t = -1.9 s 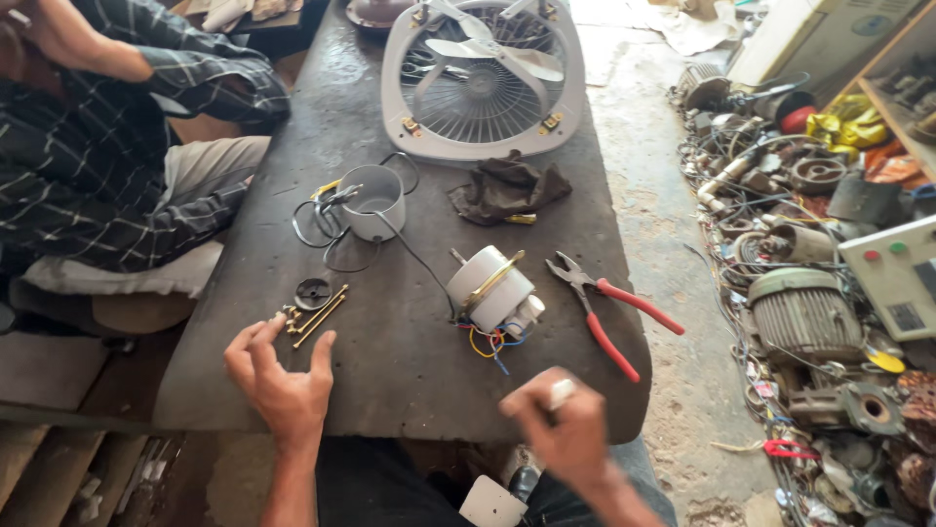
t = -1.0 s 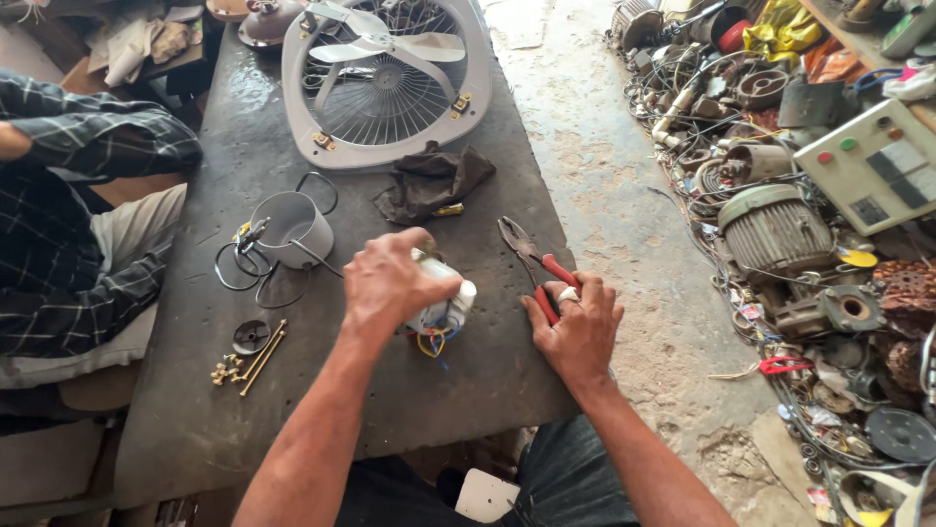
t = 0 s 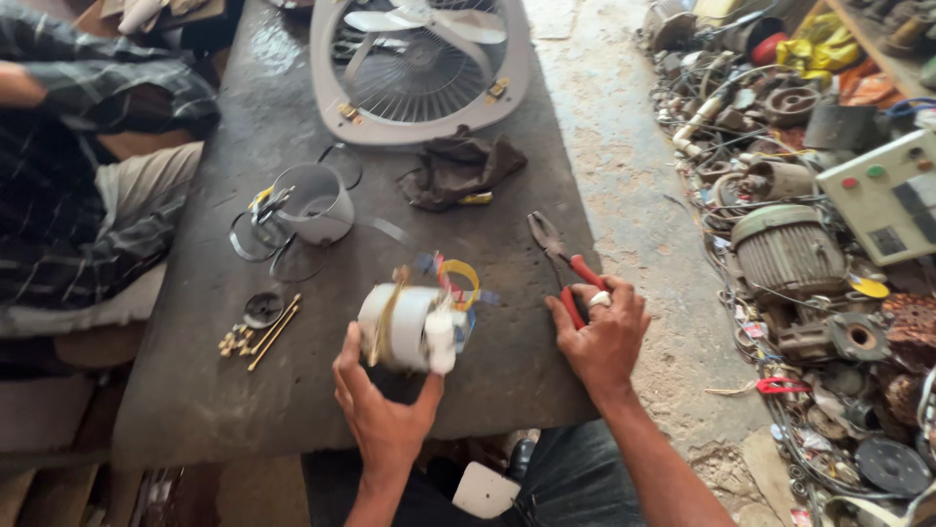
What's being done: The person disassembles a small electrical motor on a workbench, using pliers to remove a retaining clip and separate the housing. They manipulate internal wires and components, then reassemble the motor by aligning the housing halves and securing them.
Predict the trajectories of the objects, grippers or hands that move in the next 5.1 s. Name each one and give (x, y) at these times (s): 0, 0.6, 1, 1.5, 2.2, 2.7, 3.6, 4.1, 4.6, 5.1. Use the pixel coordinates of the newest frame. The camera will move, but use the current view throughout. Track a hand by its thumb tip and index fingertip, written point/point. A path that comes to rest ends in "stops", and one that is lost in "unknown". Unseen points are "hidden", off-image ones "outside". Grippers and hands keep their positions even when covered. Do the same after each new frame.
small white electric motor with wires: (405, 326) (379, 348) (375, 343) (365, 336) (363, 360) (361, 356) (362, 361) (350, 360) (355, 366) (364, 355)
red-handled pliers: (565, 262) (534, 277) (545, 307) (455, 298) (422, 475) (423, 447) (423, 461) (437, 461) (478, 290) (488, 288)
left hand: (441, 370)/(352, 328) (405, 381)/(340, 326) (412, 378)/(336, 321) (404, 374)/(329, 318) (384, 404)/(327, 344) (380, 408)/(328, 339) (375, 411)/(327, 340) (366, 408)/(311, 335) (375, 411)/(365, 396) (385, 403)/(377, 396)
right hand: (552, 305)/(578, 290) (530, 320)/(555, 306) (498, 344)/(531, 329) (423, 351)/(461, 324) (498, 526)/(481, 502) (485, 480)/(477, 464) outside/(460, 466) outside/(477, 492) (476, 340)/(485, 301) (468, 370)/(470, 353)

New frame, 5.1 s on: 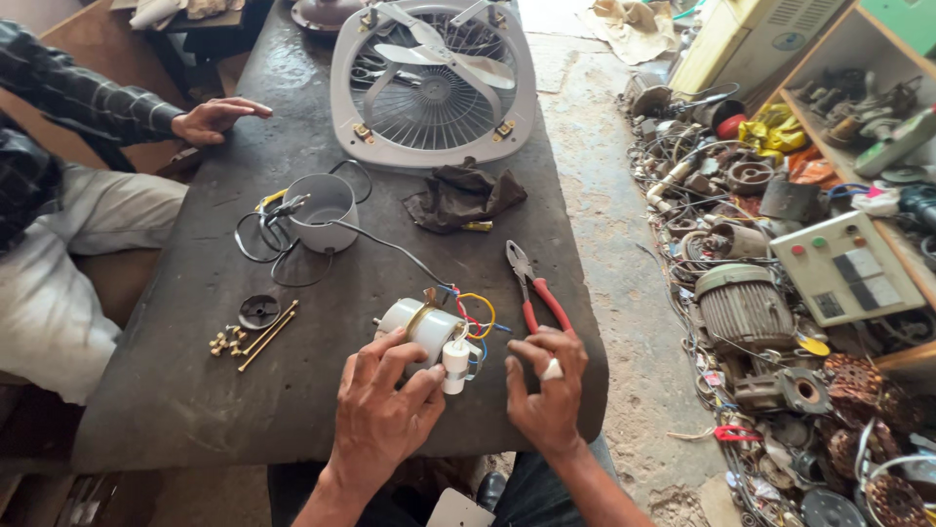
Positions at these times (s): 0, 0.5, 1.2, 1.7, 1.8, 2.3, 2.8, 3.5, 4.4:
small white electric motor with wires: (424, 337) (426, 348) (411, 328) (408, 323) (408, 321) (418, 301) (421, 275) (370, 267) (389, 284)
red-handled pliers: (531, 288) (533, 293) (492, 418) (494, 431) (493, 416) (568, 347) (507, 270) (505, 279) (505, 279)
left hand: (442, 382)/(439, 372) (447, 388)/(395, 343) (432, 378)/(384, 323) (425, 376)/(381, 320) (426, 373)/(385, 317) (435, 346)/(416, 321) (434, 317)/(431, 305) (383, 303)/(333, 262) (405, 323)/(365, 303)
right hand: (507, 362)/(512, 346) (527, 327)/(545, 304) (558, 461)/(505, 436) (525, 485)/(490, 436) (531, 450)/(488, 429) (576, 384)/(558, 354) (496, 279)/(501, 250) (464, 275)/(466, 266) (432, 305)/(433, 289)

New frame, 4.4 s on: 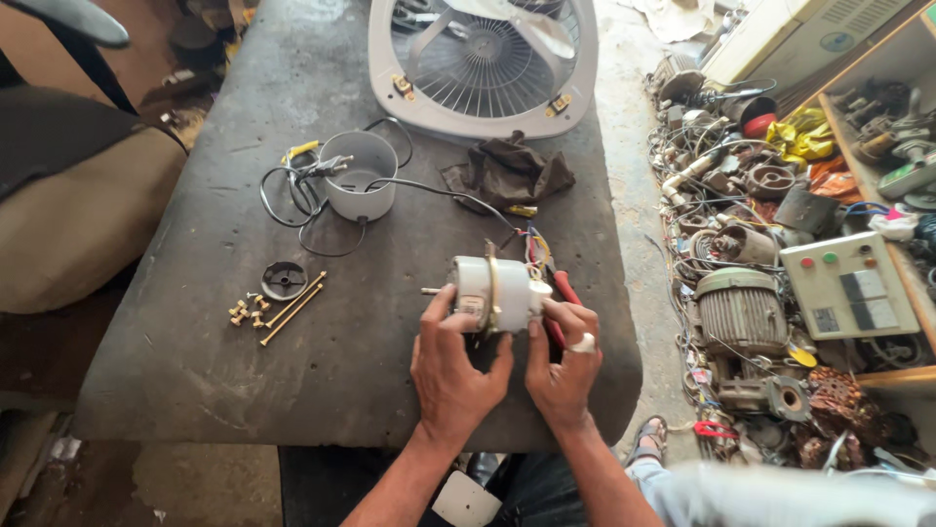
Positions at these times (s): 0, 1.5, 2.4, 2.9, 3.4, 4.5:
small white electric motor with wires: (494, 294) (506, 311) (492, 313) stops
left hand: (506, 339)/(471, 316) (525, 362)/(480, 340) (507, 366)/(460, 342) (504, 364)/(455, 341) (498, 372)/(452, 343) (493, 369)/(447, 331)
right hand: (536, 322)/(543, 305) (561, 340)/(572, 335) (548, 344)/(543, 323) (553, 348)/(549, 336) (552, 358)/(553, 343) (516, 401)/(532, 347)

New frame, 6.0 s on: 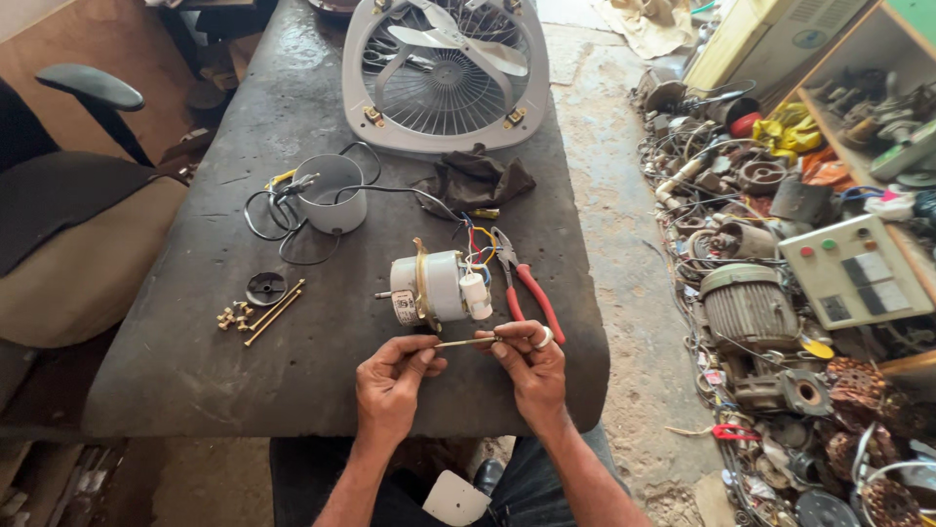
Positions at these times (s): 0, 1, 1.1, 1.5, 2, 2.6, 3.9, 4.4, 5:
small white electric motor with wires: (431, 287) (431, 287) (431, 287) (431, 287) (431, 287) (431, 287) (431, 287) (437, 286) (420, 317)
red-handled pliers: (516, 274) (516, 274) (516, 274) (516, 274) (516, 274) (516, 274) (516, 274) (519, 285) (527, 387)
long brass bolt: (465, 343) (465, 340) (468, 341) (470, 344) (469, 354) (405, 332) (271, 313) stops
left hand: (428, 350)/(435, 339) (432, 344)/(438, 332) (439, 346)/(441, 332) (442, 348)/(447, 341) (447, 357)/(449, 345) (378, 344)/(376, 338) (377, 321)/(331, 299) (465, 286)/(406, 245) (440, 335)/(390, 287)
right hand: (497, 346)/(500, 335) (501, 339)/(496, 329) (500, 340)/(496, 329) (500, 340)/(495, 329) (496, 338)/(494, 353) (528, 336)/(496, 370) (489, 345)/(500, 350) (524, 335)/(540, 309) (582, 464)/(537, 427)

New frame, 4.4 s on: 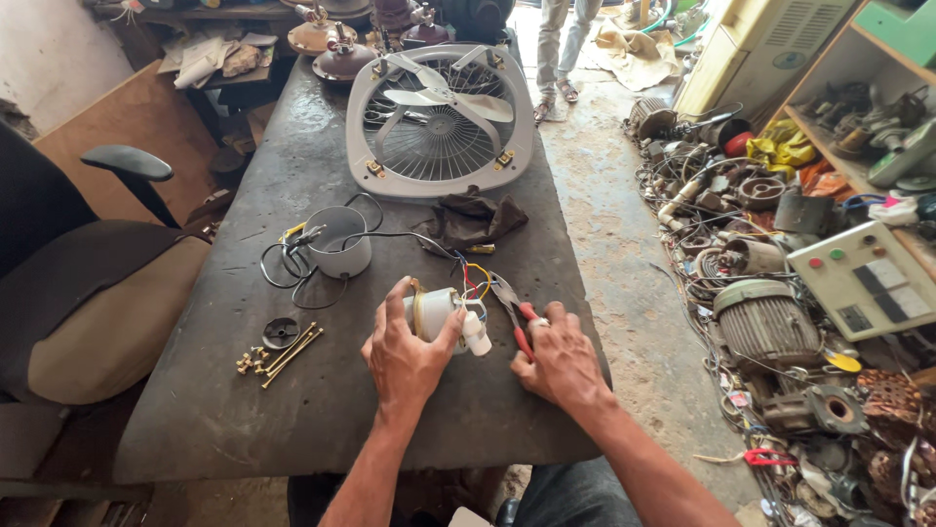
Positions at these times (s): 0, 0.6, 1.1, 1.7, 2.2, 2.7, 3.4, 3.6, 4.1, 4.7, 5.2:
small white electric motor with wires: (440, 318) (425, 348) (429, 354) (423, 334) (415, 322) (431, 318) (418, 319) (420, 308) (435, 317) stops
red-handled pliers: (518, 312) (511, 401) (495, 391) (478, 327) (497, 301) (477, 327) stops
curved metal retaining clip: hidden hidden hidden hidden (452, 362) (454, 383) (329, 359) (299, 353) stops
left hand: (462, 314)/(407, 281) (441, 361)/(393, 319) (448, 374)/(401, 327) (431, 343)/(390, 301) (424, 322)/(374, 296) (426, 338)/(375, 295) (430, 351)/(367, 295) (419, 337)/(366, 289) (450, 346)/(386, 295) (447, 342)/(388, 294) (441, 348)/(381, 296)
right hand: (524, 359)/(537, 333) (576, 472)/(535, 441) (571, 428)/(548, 413) (565, 373)/(534, 348) (532, 345)/(535, 325) (473, 404)/(440, 384) (265, 390)/(266, 370) (354, 357)/(358, 346) (447, 282)/(450, 281) (449, 278)/(450, 275) (444, 287)/(440, 262)

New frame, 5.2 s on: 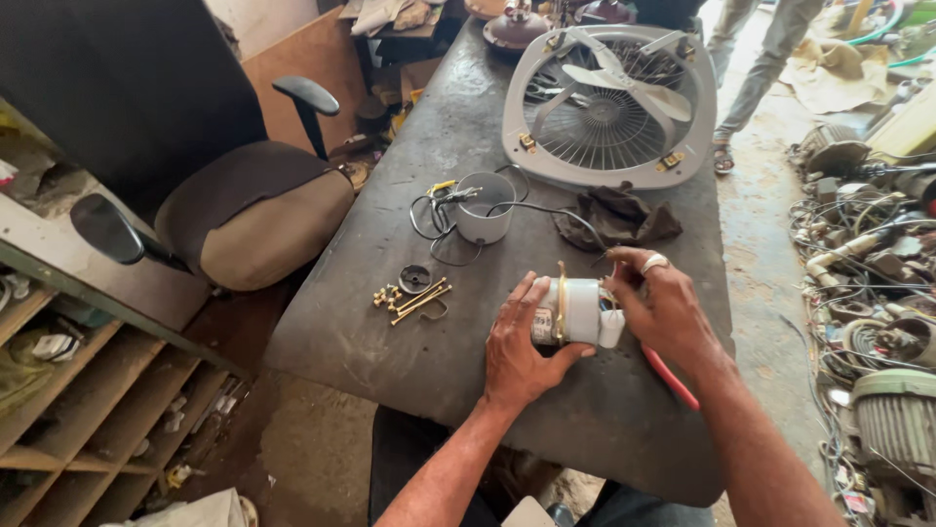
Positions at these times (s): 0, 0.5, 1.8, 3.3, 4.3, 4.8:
right hand: (608, 288)/(611, 261) (611, 283)/(606, 269) (609, 288)/(608, 275) (611, 290)/(611, 278) (674, 271)/(661, 261) (630, 297)/(631, 284)

